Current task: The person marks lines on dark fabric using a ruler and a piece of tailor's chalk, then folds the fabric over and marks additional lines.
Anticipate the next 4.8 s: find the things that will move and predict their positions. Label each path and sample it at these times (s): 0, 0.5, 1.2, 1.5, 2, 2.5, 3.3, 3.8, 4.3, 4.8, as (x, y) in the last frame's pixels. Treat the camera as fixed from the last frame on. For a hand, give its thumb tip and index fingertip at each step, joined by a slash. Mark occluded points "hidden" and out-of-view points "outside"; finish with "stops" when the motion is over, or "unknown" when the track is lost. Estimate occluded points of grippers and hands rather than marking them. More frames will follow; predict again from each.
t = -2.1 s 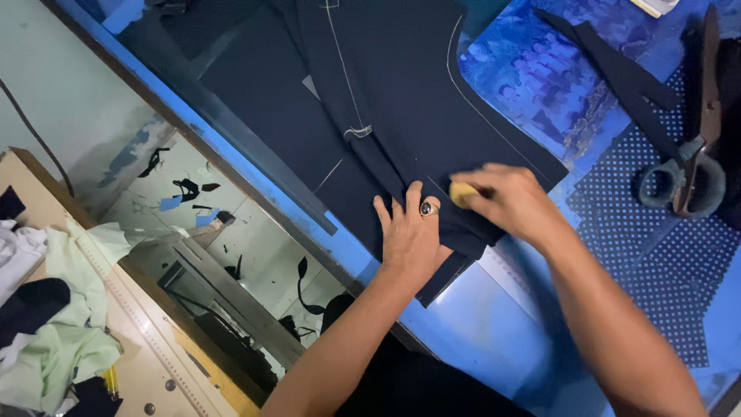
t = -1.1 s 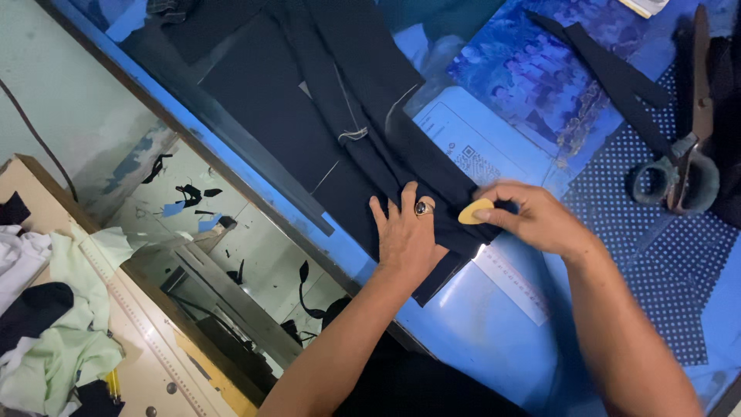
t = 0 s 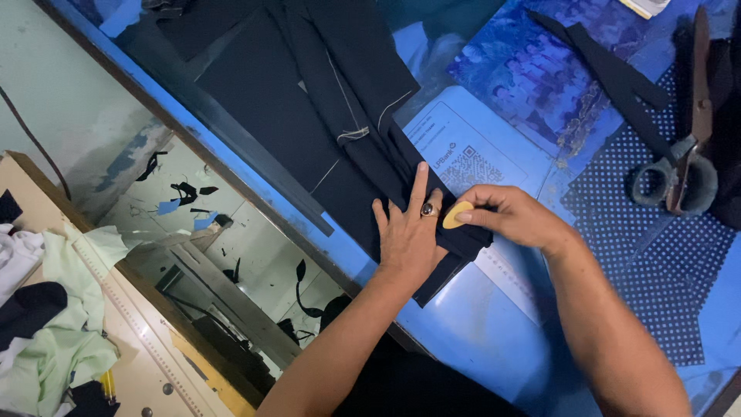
yellow tailor's chalk: (457, 214) (428, 151) (482, 213) (503, 236) hidden hidden hidden hidden hidden hidden
dark navy fabric with chalk lines: (347, 122) (344, 123) (346, 125) (348, 124) (347, 125) (350, 127) (364, 130) (368, 123) stops
left hand: (430, 228)/(438, 189) (439, 240)/(431, 201) (433, 241)/(429, 202) (436, 246)/(430, 204) (429, 229)/(421, 175) (432, 246)/(421, 179) (445, 233)/(440, 195) (451, 194)/(439, 149) (418, 191)/(391, 162) (416, 191)/(389, 161)
right hand: (458, 210)/(454, 208) (427, 157)/(427, 141) (485, 215)/(476, 197) (507, 238)/(496, 221) (459, 207)/(469, 210) (486, 189)/(484, 181) (489, 227)/(489, 214) (484, 244)/(479, 231) (486, 179)/(473, 158) (505, 177)/(508, 162)

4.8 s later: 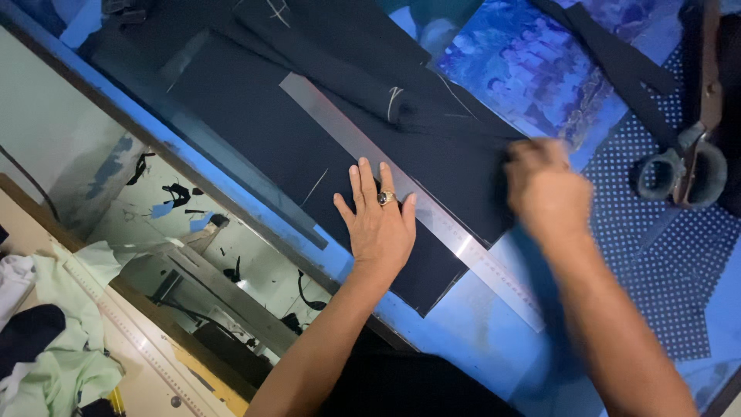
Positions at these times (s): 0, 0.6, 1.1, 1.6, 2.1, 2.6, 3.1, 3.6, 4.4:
yellow tailor's chalk: hidden hidden hidden (560, 235) (544, 239) (512, 245) (513, 258) (498, 255) (500, 287)
long clear ruler: (417, 202) (397, 187) (174, 292) (404, 305) (407, 301) (407, 301) (406, 302) (406, 301) (317, 238)
left hand: (412, 197)/(382, 166) (397, 194)/(359, 164) (56, 217)/(72, 213) (419, 320)/(412, 286) (422, 312)/(413, 279) (421, 312)/(413, 277) (421, 311)/(412, 277) (418, 309)/(408, 275) (402, 270)/(426, 240)
right hand: (506, 176)/(508, 160) (488, 301)/(490, 286) (462, 279)/(460, 284) (551, 233)/(551, 230) (538, 243)/(539, 236) (507, 250)/(505, 235) (511, 263)/(509, 256) (494, 261)/(492, 249) (500, 292)/(497, 284)

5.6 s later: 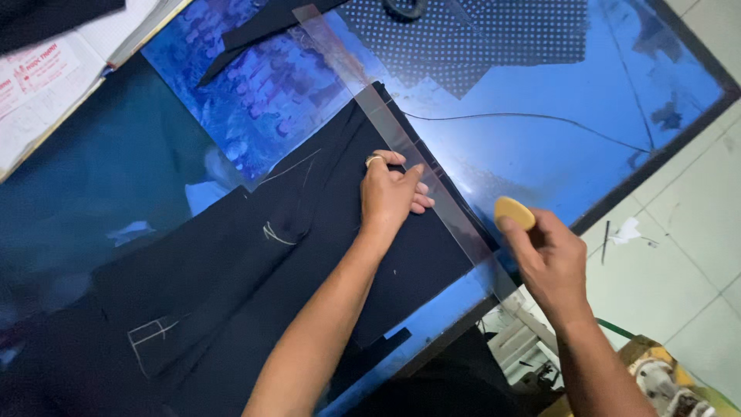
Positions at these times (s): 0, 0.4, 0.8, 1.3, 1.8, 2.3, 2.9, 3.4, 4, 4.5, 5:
yellow tailor's chalk: (514, 213) (448, 163) (464, 192) (472, 244) (413, 221) (412, 222) (391, 278) (398, 214) (390, 219) (453, 311) (480, 359)
long clear ruler: (415, 168) (406, 153) (405, 154) (305, 255) (293, 260) (293, 257) (300, 254) (299, 253) (295, 250) (333, 143) (417, 258)
left hand: (419, 168)/(402, 164) (421, 168)/(404, 164) (418, 166)/(403, 162) (297, 249)/(287, 253) (300, 244)/(283, 254) (299, 243)/(283, 252) (296, 242)/(279, 251) (298, 241)/(281, 251) (295, 239)/(278, 248) (392, 267)/(384, 263) (333, 213)/(315, 186)
right hand: (503, 220)/(509, 216) (445, 171)/(447, 150) (462, 198)/(463, 177) (464, 249)/(470, 237) (411, 227)/(416, 222) (409, 227)/(414, 220) (389, 284)/(394, 277) (396, 221)/(404, 220) (390, 226)/(400, 230) (450, 328)/(446, 308) (476, 367)/(477, 361)

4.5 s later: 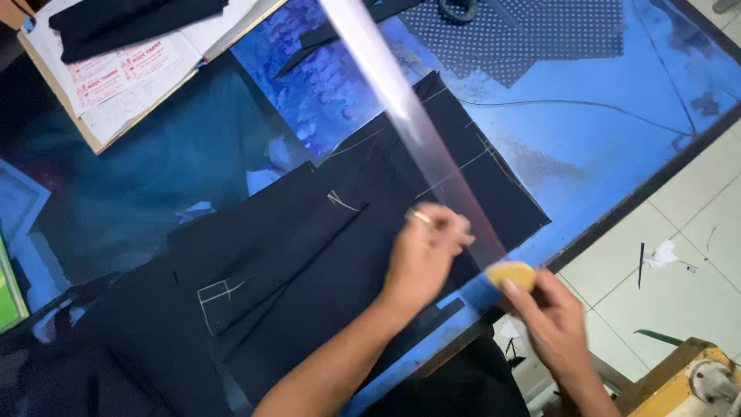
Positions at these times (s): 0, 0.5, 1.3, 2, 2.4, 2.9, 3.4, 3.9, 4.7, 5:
yellow tailor's chalk: (511, 276) (530, 343) (486, 199) (419, 142) (544, 250) hidden hidden hidden hidden hidden
long clear ruler: (405, 116) (463, 247) (461, 245) (458, 246) (466, 259) (472, 265) (472, 266) (471, 260) stops
left hand: (457, 224)/(447, 224) (392, 190)/(376, 165) (447, 219)/(419, 174) (447, 221)/(419, 179) (446, 224)/(418, 181) (450, 224)/(434, 203) stops
right hand: (510, 289)/(502, 274) (527, 350)/(527, 346) (478, 209)/(489, 189) (416, 151)/(409, 131) (546, 231)/(538, 239) (526, 224)/(530, 228) (532, 217)/(546, 205) (500, 231)/(502, 211) (512, 205)/(530, 199) (515, 214)/(524, 196)

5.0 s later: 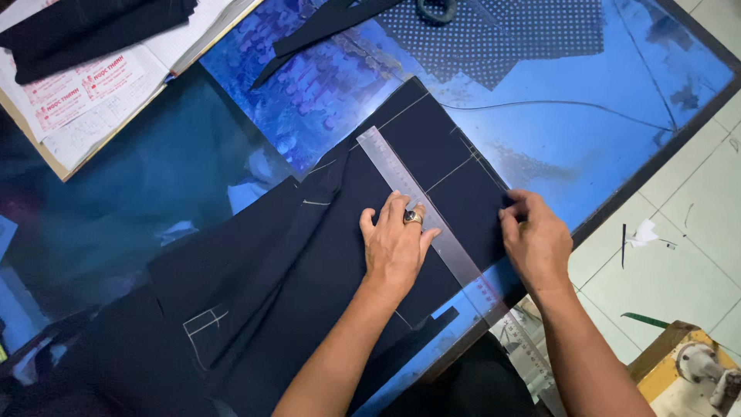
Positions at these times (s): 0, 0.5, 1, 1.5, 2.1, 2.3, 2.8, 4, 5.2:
yellow tailor's chalk: hidden hidden hidden hidden (402, 138) (422, 166) hidden hidden (534, 229)
long clear ruler: (459, 263) (454, 261) (482, 297) stops
left hand: (438, 230)/(420, 208) (437, 230)/(419, 209) (424, 232)/(418, 191) (410, 232)/(428, 193) (411, 229)/(416, 215) (412, 228)/(417, 213) (407, 242)/(417, 217) (411, 230)/(434, 196) (409, 238)/(418, 222)
right hand: (503, 214)/(510, 196) (457, 234)/(469, 215) (438, 244)/(454, 247) (444, 229)/(443, 222) (399, 140)/(402, 119) (421, 175)/(420, 154) (526, 203)/(531, 219) (447, 249)/(446, 242) (536, 225)/(530, 218)

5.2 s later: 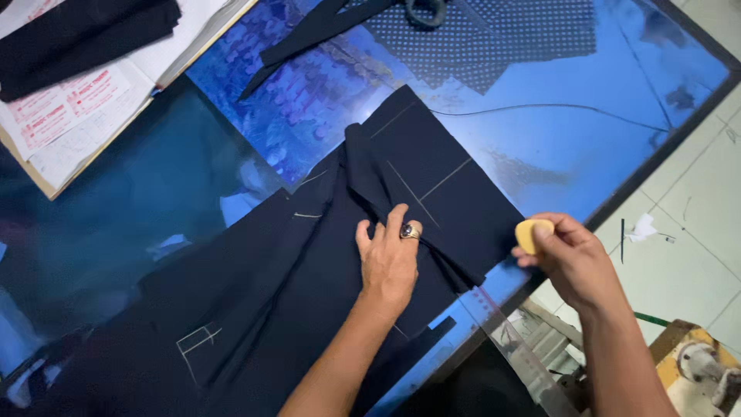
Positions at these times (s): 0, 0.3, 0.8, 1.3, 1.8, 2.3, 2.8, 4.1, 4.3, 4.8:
yellow tailor's chalk: (533, 235) (529, 252) hidden hidden hidden hidden (403, 144) (468, 231) (458, 237) (454, 262)
left hand: (406, 247)/(414, 230) (405, 240)/(414, 229) (406, 243)/(417, 229) (404, 240)/(415, 229) (406, 252)/(415, 226) (410, 238)/(424, 218) (408, 240)/(415, 229) (405, 236)/(421, 190) (409, 233)/(429, 190) (414, 231)/(435, 202)
right hand: (535, 231)/(528, 223) (521, 215)/(521, 224) (511, 225)/(524, 224) (511, 221)/(523, 215) (469, 230)/(475, 221) (446, 238)/(446, 235) (400, 149)/(405, 127) (465, 244)/(466, 235) (458, 243)/(458, 239) (449, 262)/(442, 261)

